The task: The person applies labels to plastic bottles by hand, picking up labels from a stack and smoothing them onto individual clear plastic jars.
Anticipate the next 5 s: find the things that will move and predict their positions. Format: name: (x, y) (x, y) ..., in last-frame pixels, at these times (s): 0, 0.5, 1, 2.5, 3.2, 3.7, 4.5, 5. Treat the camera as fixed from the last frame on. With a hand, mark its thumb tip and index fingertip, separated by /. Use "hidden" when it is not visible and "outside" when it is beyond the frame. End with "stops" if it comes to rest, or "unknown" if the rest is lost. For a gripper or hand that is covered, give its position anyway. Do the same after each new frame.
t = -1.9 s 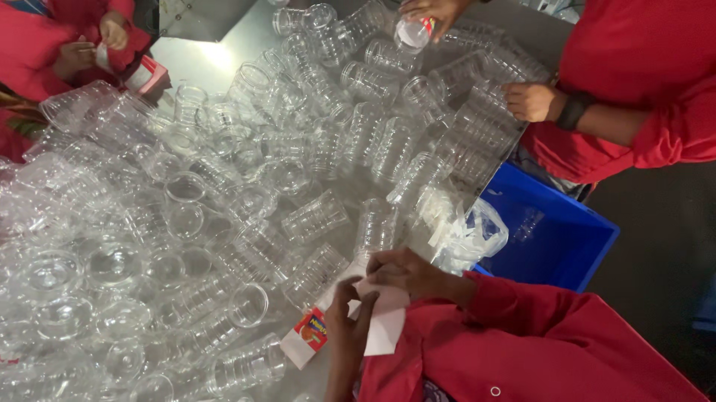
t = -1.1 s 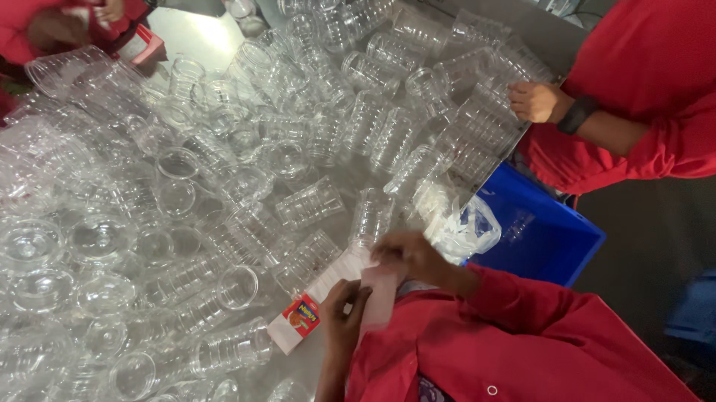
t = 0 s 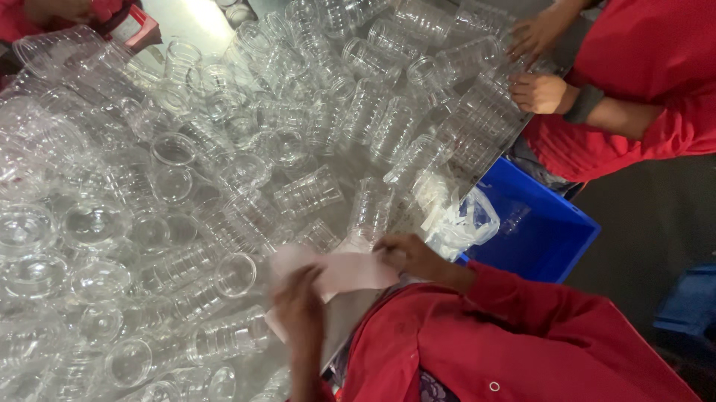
red printed label with white back: (336, 271) (382, 287) (388, 286) (460, 273) (402, 310) (377, 264) (349, 255) (435, 191)
clear plastic jar: (370, 210) (370, 210) (370, 210) (371, 219) (391, 294) (389, 274) (353, 254) (432, 182)
left hand: (309, 291)/(314, 275) (376, 276)/(371, 274) (378, 277)/(375, 264) (378, 260)/(360, 229) (352, 291)/(354, 251) (360, 291)/(352, 263) (345, 281)/(341, 270) (333, 278)/(310, 261)
right hand: (381, 254)/(376, 251) (374, 261)/(376, 256) (422, 221)/(418, 226) (462, 243)/(453, 243) (391, 288)/(396, 278) (401, 272)/(390, 238) (367, 231)/(362, 187) (367, 247)/(363, 233)

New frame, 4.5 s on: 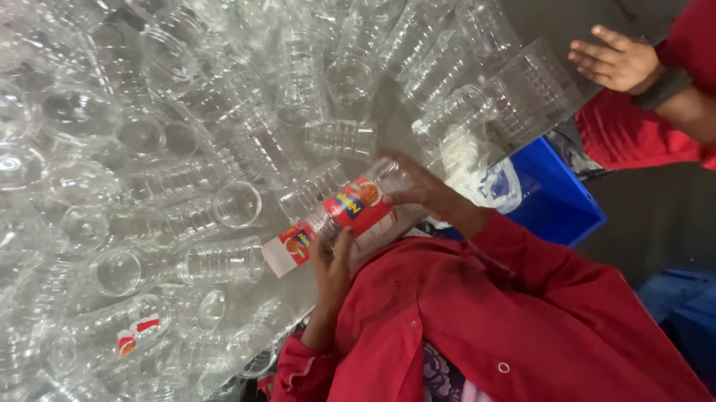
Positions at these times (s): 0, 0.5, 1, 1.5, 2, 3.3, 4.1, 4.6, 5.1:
red printed label with white back: (358, 205) (459, 155) (459, 155) (459, 155) (459, 155) hidden hidden hidden hidden
clear plastic jar: (364, 205) (466, 145) (466, 145) (466, 145) (466, 145) hidden hidden hidden hidden
red printed label with white back: hidden (349, 211) (349, 211) (356, 211) (365, 195) (304, 246) (149, 327) (307, 234) (367, 208)
left hand: (354, 232)/(349, 220) (342, 227)/(320, 206) (347, 233)/(329, 215) (345, 232)/(328, 214) (354, 221)/(329, 200) (296, 230)/(288, 219) (97, 320)/(63, 342) (297, 219)/(302, 216) (366, 225)/(361, 202)
right hand: (387, 185)/(389, 136) (373, 200)/(371, 185) (387, 165)/(387, 160) (377, 186)/(380, 180) (387, 161)/(386, 160) (356, 265)/(351, 251) (362, 235)/(349, 206) (339, 286)/(333, 278) (382, 212)/(392, 211)

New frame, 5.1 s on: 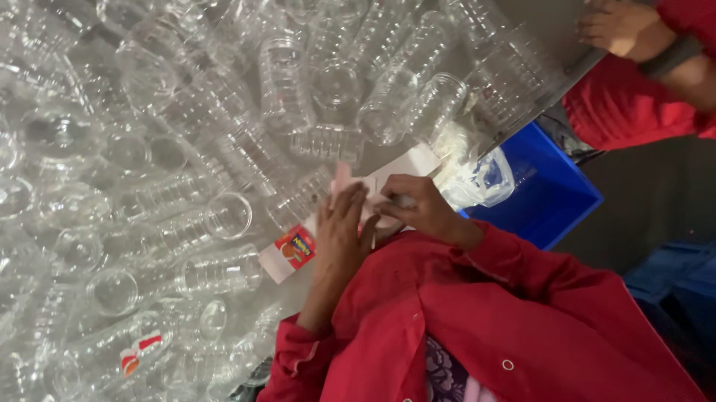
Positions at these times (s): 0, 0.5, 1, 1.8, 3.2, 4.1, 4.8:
red printed label with white back: (364, 201) (401, 231) (411, 236) (440, 208) (496, 162) (401, 245) (369, 192)
clear plastic jar: (389, 106) (389, 106) (389, 106) (389, 106) (394, 244) (396, 243) (375, 189)
left hand: (366, 218)/(359, 196) (398, 213)/(396, 206) (411, 217)/(409, 210) (425, 174)/(418, 150) (387, 242)/(355, 202) (377, 259)/(364, 210) (365, 224)/(371, 216)
right hand: (381, 204)/(391, 203) (416, 202)/(405, 202) (417, 205)/(415, 206) (456, 219)/(446, 207) (474, 163)/(467, 157) (404, 223)/(411, 213) (408, 208)/(423, 173)

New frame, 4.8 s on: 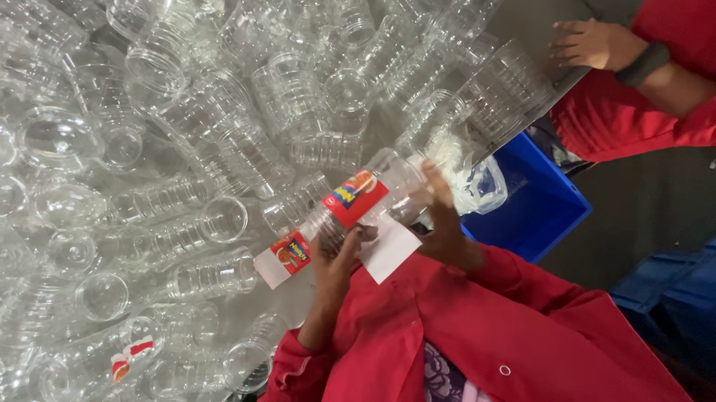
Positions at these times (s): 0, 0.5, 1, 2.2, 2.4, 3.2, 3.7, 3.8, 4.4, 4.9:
clear plastic jar: (364, 199) (364, 213) hidden hidden hidden hidden hidden hidden hidden hidden
red printed label with white back: hidden hidden (350, 217) (368, 241) (375, 227) (378, 258) (385, 257) (385, 256) (285, 255) (359, 248)
left hand: (355, 232)/(360, 225) (365, 250)/(356, 252) (352, 249)/(347, 224) (343, 233)/(329, 219) (368, 227)/(361, 221) (371, 234)/(368, 228) (379, 238)/(373, 237) (378, 239)/(370, 237) (241, 252)/(235, 243) (348, 251)/(340, 237)
right hand: (396, 217)/(410, 183) (394, 217)/(400, 191) (358, 170)/(366, 151) (391, 188)/(389, 191) (373, 208)/(370, 207) (376, 231)/(378, 223) (380, 232)/(382, 227) (382, 222)/(385, 223) (355, 275)/(344, 263) (350, 243)/(362, 234)

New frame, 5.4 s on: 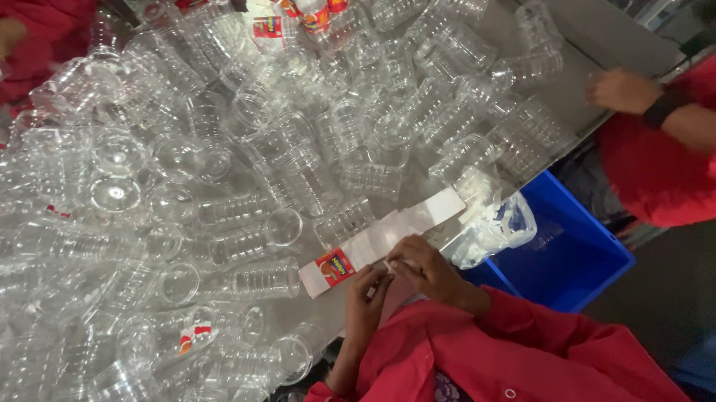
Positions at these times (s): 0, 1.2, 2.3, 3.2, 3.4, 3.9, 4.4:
red printed label with white back: (397, 290) (412, 291) (393, 245) (470, 266) (496, 215) (401, 292) (408, 281)
clear plastic jar: (343, 223) (343, 223) (343, 223) (345, 240) (385, 261) (406, 275) (407, 278)
left hand: (390, 277)/(387, 272) (409, 273)/(405, 270) (374, 242)/(377, 236) (362, 255)/(337, 218) (382, 271)/(342, 224) (346, 280)/(364, 237) (383, 293)/(371, 250)
right hand: (395, 266)/(395, 258) (412, 277)/(411, 266) (514, 225)/(515, 219) (485, 230)/(475, 229) (501, 195)/(492, 190) (417, 267)/(417, 256) (424, 257)/(423, 247)

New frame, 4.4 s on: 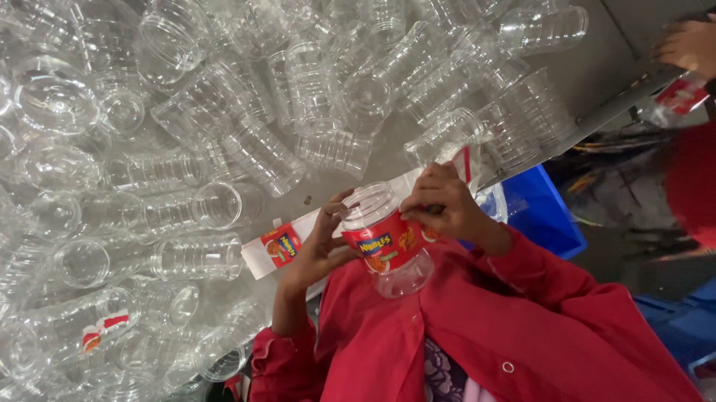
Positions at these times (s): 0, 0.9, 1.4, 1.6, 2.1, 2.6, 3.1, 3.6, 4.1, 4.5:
red printed label with white back: (387, 242) (368, 191) (367, 200) (352, 201) hidden hidden hidden hidden hidden hidden
clear plastic jar: (387, 239) (372, 192) (367, 202) (359, 198) hidden hidden hidden hidden hidden hidden
red printed label with white back: hidden hidden hidden hidden (369, 214) (425, 279) (385, 248) (376, 249) (363, 235) (339, 227)
left hand: (358, 253)/(350, 207) (351, 222)/(361, 219) (369, 240)/(361, 228) (362, 232)/(349, 237) (363, 238)/(365, 215) (408, 282)/(421, 257) (384, 232)/(379, 226) (374, 229)/(365, 217) (365, 227)/(354, 220) (312, 218)/(310, 210)
right hand: (406, 219)/(407, 208) (407, 223)/(414, 216) (396, 217)/(408, 183) (393, 206)/(390, 171) (398, 227)/(390, 224) (400, 233)/(381, 228) (382, 214)/(381, 206) (408, 168)/(400, 173) (408, 162)/(402, 179) (367, 229)/(359, 231)

